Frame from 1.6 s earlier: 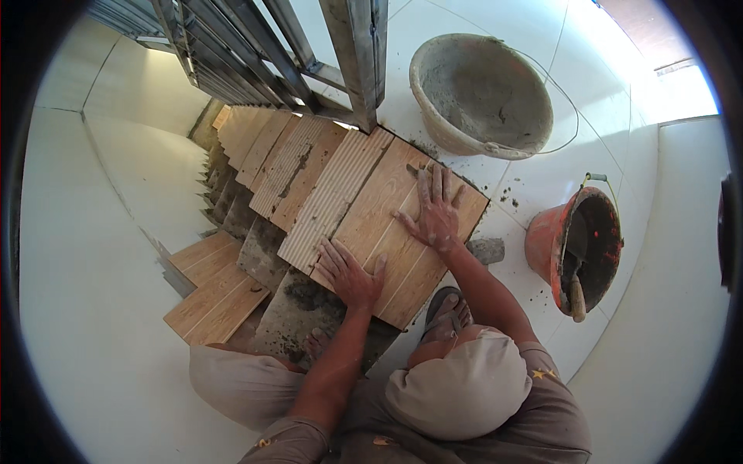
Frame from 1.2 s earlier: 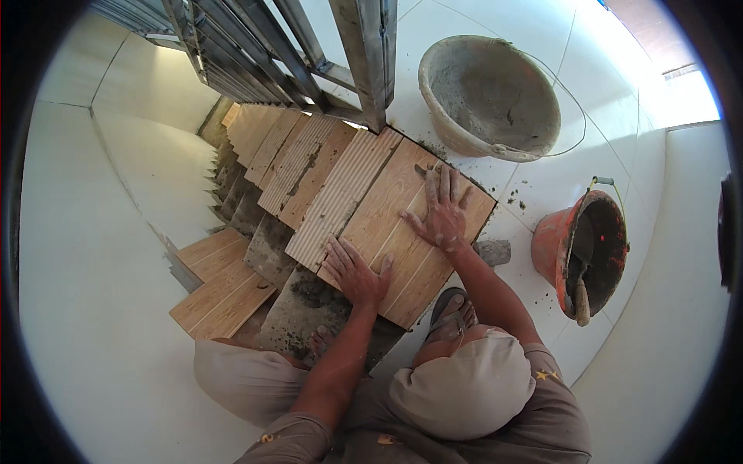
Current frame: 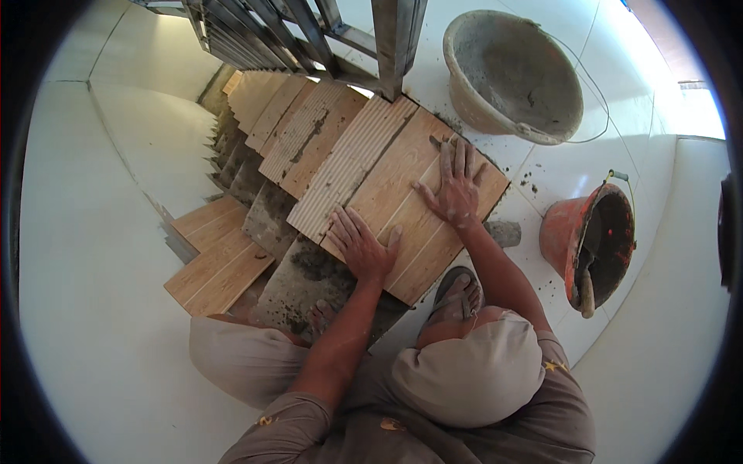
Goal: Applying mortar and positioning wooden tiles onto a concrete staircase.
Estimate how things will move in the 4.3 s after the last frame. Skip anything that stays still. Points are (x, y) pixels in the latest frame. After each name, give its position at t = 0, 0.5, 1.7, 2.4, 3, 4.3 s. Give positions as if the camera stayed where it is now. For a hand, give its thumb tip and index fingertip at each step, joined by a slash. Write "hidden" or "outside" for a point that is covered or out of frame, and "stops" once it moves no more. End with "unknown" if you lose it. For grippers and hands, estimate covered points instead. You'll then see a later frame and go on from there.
left hand: (398, 229)/(347, 209) (399, 227)/(348, 209) (412, 213)/(369, 178) stops

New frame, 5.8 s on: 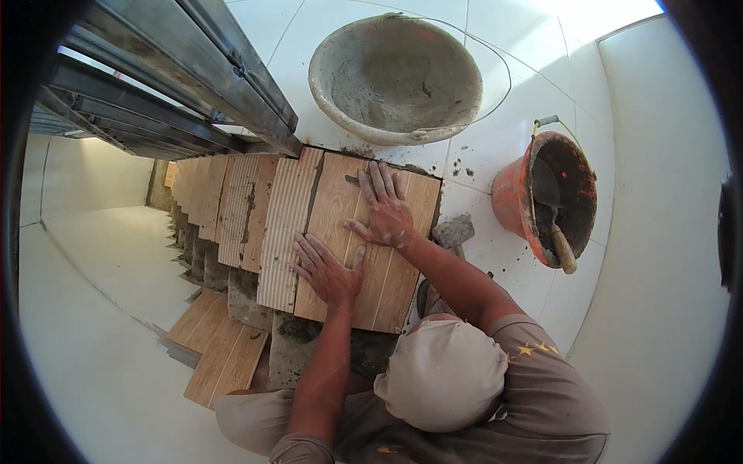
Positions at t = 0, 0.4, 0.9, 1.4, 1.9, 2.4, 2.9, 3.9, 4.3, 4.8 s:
grey rubber mallet: (454, 235) (454, 235) (454, 235) (454, 235) (454, 235) (454, 235) (454, 235) (454, 235) (453, 234) (483, 275)
right hand: (345, 223)/(363, 171) (345, 223)/(362, 172) (358, 217)/(387, 176) (357, 219)/(386, 177) unknown

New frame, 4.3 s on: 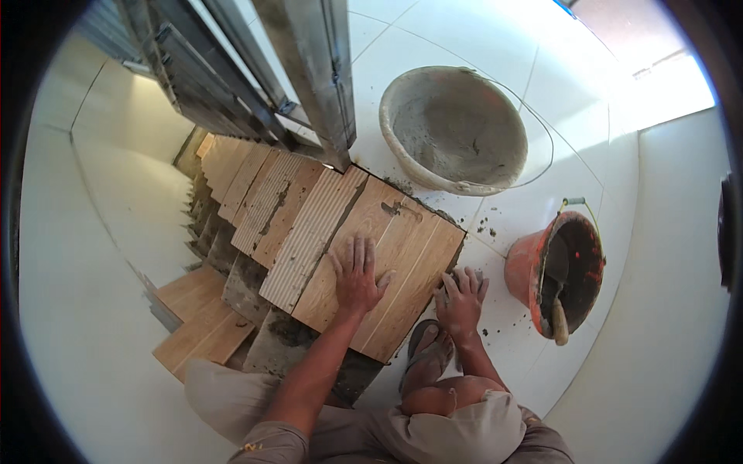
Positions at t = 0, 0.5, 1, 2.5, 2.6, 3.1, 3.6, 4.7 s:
grey rubber mallet: (462, 284) (478, 330) (486, 325) stops
left hand: (389, 272)/(364, 239) (395, 270)/(369, 236) (399, 298)/(357, 270) (378, 298)/(332, 254) stops
right hand: (434, 292)/(444, 273) (478, 294)/(495, 279) (482, 258)/(512, 242) (358, 263)/(363, 218) stops

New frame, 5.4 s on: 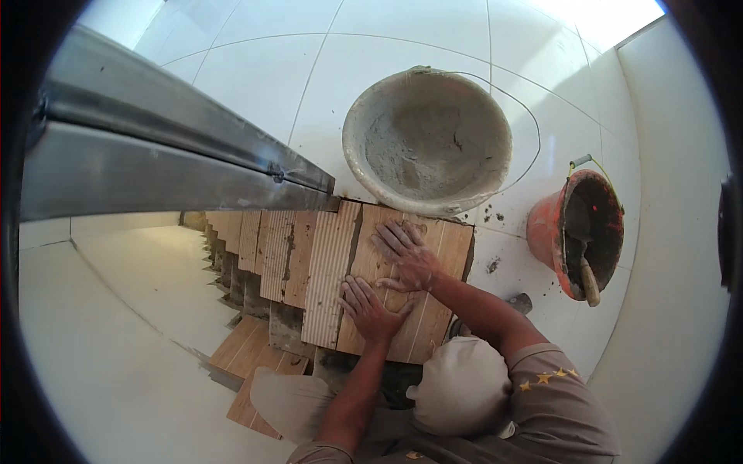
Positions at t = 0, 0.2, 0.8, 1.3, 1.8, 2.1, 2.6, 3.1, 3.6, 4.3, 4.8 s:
left hand: (411, 303)/(355, 279) (411, 300)/(354, 278) (397, 256)/(346, 224) (392, 251)/(347, 225) (345, 239)/(306, 232) (342, 239)/(308, 232) (362, 249)/(308, 233) (357, 250)/(307, 237) (356, 244)/(310, 233) (324, 282)/(291, 309) (324, 306)/(307, 315)
right hand: (377, 285)/(374, 235) (376, 283)/(372, 235) (400, 273)/(401, 246) (447, 295)/(454, 269) (502, 323)/(533, 299) (504, 314)/(532, 291) (380, 267)/(379, 231) (378, 271)/(378, 232) (379, 272)/(380, 232) (388, 254)/(385, 218) (391, 250)/(388, 216)

